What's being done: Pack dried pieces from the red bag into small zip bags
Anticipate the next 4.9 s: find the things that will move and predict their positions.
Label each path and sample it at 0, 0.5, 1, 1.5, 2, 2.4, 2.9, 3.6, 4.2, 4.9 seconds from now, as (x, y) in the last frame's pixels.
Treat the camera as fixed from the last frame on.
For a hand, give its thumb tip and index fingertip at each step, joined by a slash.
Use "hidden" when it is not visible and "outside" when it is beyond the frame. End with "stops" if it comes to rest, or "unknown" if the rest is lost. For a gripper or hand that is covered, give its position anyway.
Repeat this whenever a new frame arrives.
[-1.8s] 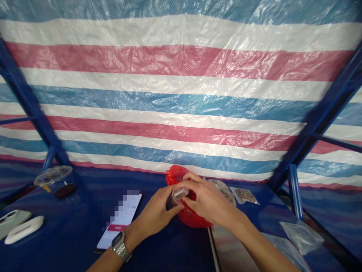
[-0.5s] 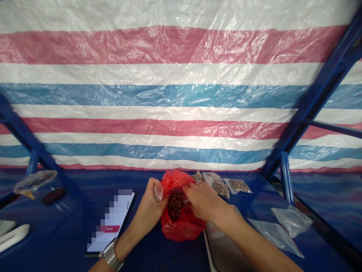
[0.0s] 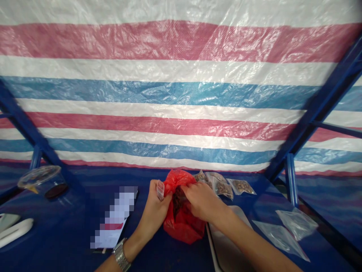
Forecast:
red plastic bag: (182, 208) (182, 205) (181, 204) (181, 212) (181, 212) (181, 212) (179, 199) (179, 201) (180, 206) (179, 212)
small clear scoop cup: (187, 195) (184, 191) (181, 186) (173, 190) (169, 187) (185, 194) (184, 192) (184, 194) (184, 196) (172, 191)
small clear zip bag: (160, 190) (159, 191) (158, 186) (167, 195) (165, 194) (163, 192) (159, 187) (158, 187) (159, 188) (166, 196)
left hand: (173, 189)/(163, 189) (175, 191)/(168, 187) (169, 184)/(161, 180) (176, 192)/(174, 189) (174, 190)/(171, 186) (168, 196)/(167, 185) (172, 188)/(166, 177) (172, 188)/(166, 177) (171, 186)/(166, 178) (180, 194)/(173, 182)
right hand: (191, 201)/(183, 193) (186, 197)/(185, 193) (184, 192)/(182, 186) (179, 193)/(174, 190) (177, 186)/(167, 182) (192, 194)/(184, 192) (190, 194)/(183, 186) (189, 205)/(182, 198) (182, 206)/(177, 204) (176, 194)/(168, 191)

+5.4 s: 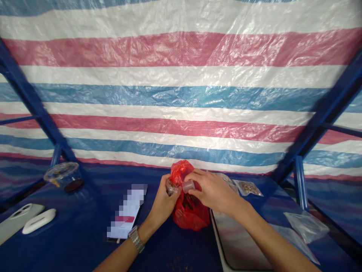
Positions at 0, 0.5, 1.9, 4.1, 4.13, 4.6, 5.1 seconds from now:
red plastic bag: (189, 202) (189, 202) (198, 196) (195, 193) stops
small clear scoop cup: (188, 186) (190, 193) (185, 191) (193, 183) (192, 183) (179, 190) (186, 185)
small clear zip bag: (171, 187) (171, 188) (166, 185) (171, 188) (171, 189) (175, 194) (165, 187)
left hand: (183, 185)/(176, 177) (182, 188)/(175, 176) (176, 182)/(173, 179) (181, 186)/(174, 177) (181, 186)/(174, 176) (185, 191)/(175, 177) (175, 186)/(167, 172)
right hand: (189, 188)/(184, 185) (192, 196)/(188, 195) (184, 196)/(181, 189) (197, 188)/(191, 185) (196, 187)/(191, 184) (188, 190)/(174, 189) (187, 189)/(185, 183)

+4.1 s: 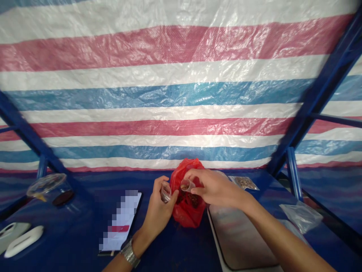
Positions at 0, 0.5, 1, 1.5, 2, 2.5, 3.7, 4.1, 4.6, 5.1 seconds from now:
red plastic bag: (188, 198) (188, 198) (188, 198) (188, 198) (189, 189) (182, 188) (185, 188) (178, 187) stops
small clear scoop cup: (187, 185) (173, 193) (181, 187) (187, 193) (193, 200) hidden hidden hidden hidden hidden
small clear zip bag: (166, 193) (169, 198) (159, 192) (168, 198) (241, 229) (239, 230) (239, 230) (240, 227) (213, 207) (211, 203)
left hand: (175, 188)/(168, 179) (180, 194)/(170, 180) (169, 189)/(160, 175) (174, 200)/(167, 184) (189, 213)/(194, 207) (161, 187)/(165, 186) (175, 204)/(183, 208) (191, 205)/(201, 207) (208, 197)/(206, 198) (206, 196)/(205, 197)
right hand: (191, 189)/(185, 186) (182, 193)/(168, 193) (182, 192)/(179, 185) (173, 192)/(171, 193) (226, 202)/(222, 206) (229, 182)/(229, 191) (225, 198)/(225, 198) (229, 195)/(230, 202) (221, 193)/(221, 194) (220, 191)/(219, 187)

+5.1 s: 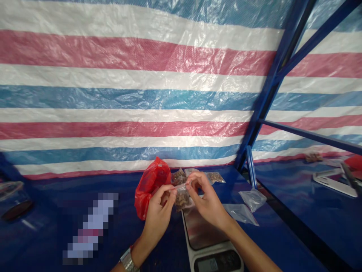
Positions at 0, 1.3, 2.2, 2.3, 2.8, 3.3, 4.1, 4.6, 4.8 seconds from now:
red plastic bag: (152, 186) (152, 186) (146, 186) (147, 187) (151, 188) (151, 195) stops
small clear scoop cup: hidden hidden hidden hidden hidden hidden (156, 199) (161, 200) (153, 186)
small clear zip bag: (182, 197) (183, 198) (209, 184) stops
small clear zip bag: (253, 199) (253, 199) (253, 199) (253, 199) (253, 199) (240, 171) (124, 180) (126, 179) (131, 181)
left hand: (176, 191)/(177, 193) (176, 194)/(178, 199) (160, 196)/(169, 194) (164, 200)/(171, 199) (165, 202)/(168, 203) (160, 194)/(167, 192) (136, 179)/(129, 171) (143, 180)/(142, 175) (146, 183)/(150, 182)
right hand: (188, 185)/(188, 181) (181, 195)/(182, 181) (225, 162)/(222, 161) (232, 165)/(229, 164) (245, 192)/(234, 185) (242, 171)/(235, 166) (163, 196)/(153, 202) (164, 199)/(158, 200) (149, 188)/(150, 185)

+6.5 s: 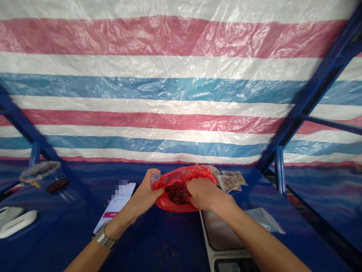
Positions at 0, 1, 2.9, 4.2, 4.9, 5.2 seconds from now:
red plastic bag: (182, 189) (184, 190) (188, 197) stops
small clear scoop cup: hidden hidden (175, 177) (173, 179) (192, 181) (182, 179)
small clear zip bag: (156, 180) (161, 180) (157, 180) (165, 188) (192, 187) (179, 184)
left hand: (166, 187)/(162, 173) (174, 185)/(174, 176) (167, 179)/(165, 177) (168, 201)/(166, 169) (176, 190)/(180, 175) (183, 191)/(180, 172)
right hand: (191, 198)/(189, 192) (188, 194)/(181, 190) (181, 180)/(174, 177) (173, 189)/(170, 179) (195, 190)/(190, 182) (184, 188)/(178, 179)

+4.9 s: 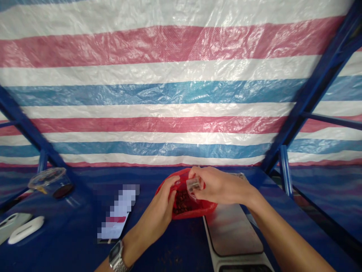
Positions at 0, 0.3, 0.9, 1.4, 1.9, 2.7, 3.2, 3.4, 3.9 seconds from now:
red plastic bag: (186, 196) (186, 196) (186, 196) (186, 196) (185, 196) (185, 197) (182, 193) (180, 196) (178, 192)
small clear scoop cup: (193, 185) (182, 182) (177, 181) (185, 197) (189, 203) hidden hidden hidden (185, 195)
small clear zip bag: (193, 190) (180, 188) (175, 187) (145, 179) (165, 195) (161, 191) (159, 200) (160, 205) (148, 184)
left hand: (177, 194)/(181, 178) (184, 195)/(181, 176) (181, 195)/(176, 174) (158, 174)/(152, 167) (170, 204)/(173, 204) (174, 194)/(173, 195) (173, 191)/(174, 189) (173, 189)/(173, 185) (155, 170)/(153, 164)
right hand: (196, 193)/(191, 186) (185, 192)/(179, 183) (185, 183)/(172, 181) (192, 194)/(185, 192) (199, 202)/(191, 198) (192, 207)/(192, 205) (192, 200)/(186, 197) (189, 204)/(183, 198) (188, 200)/(189, 197)

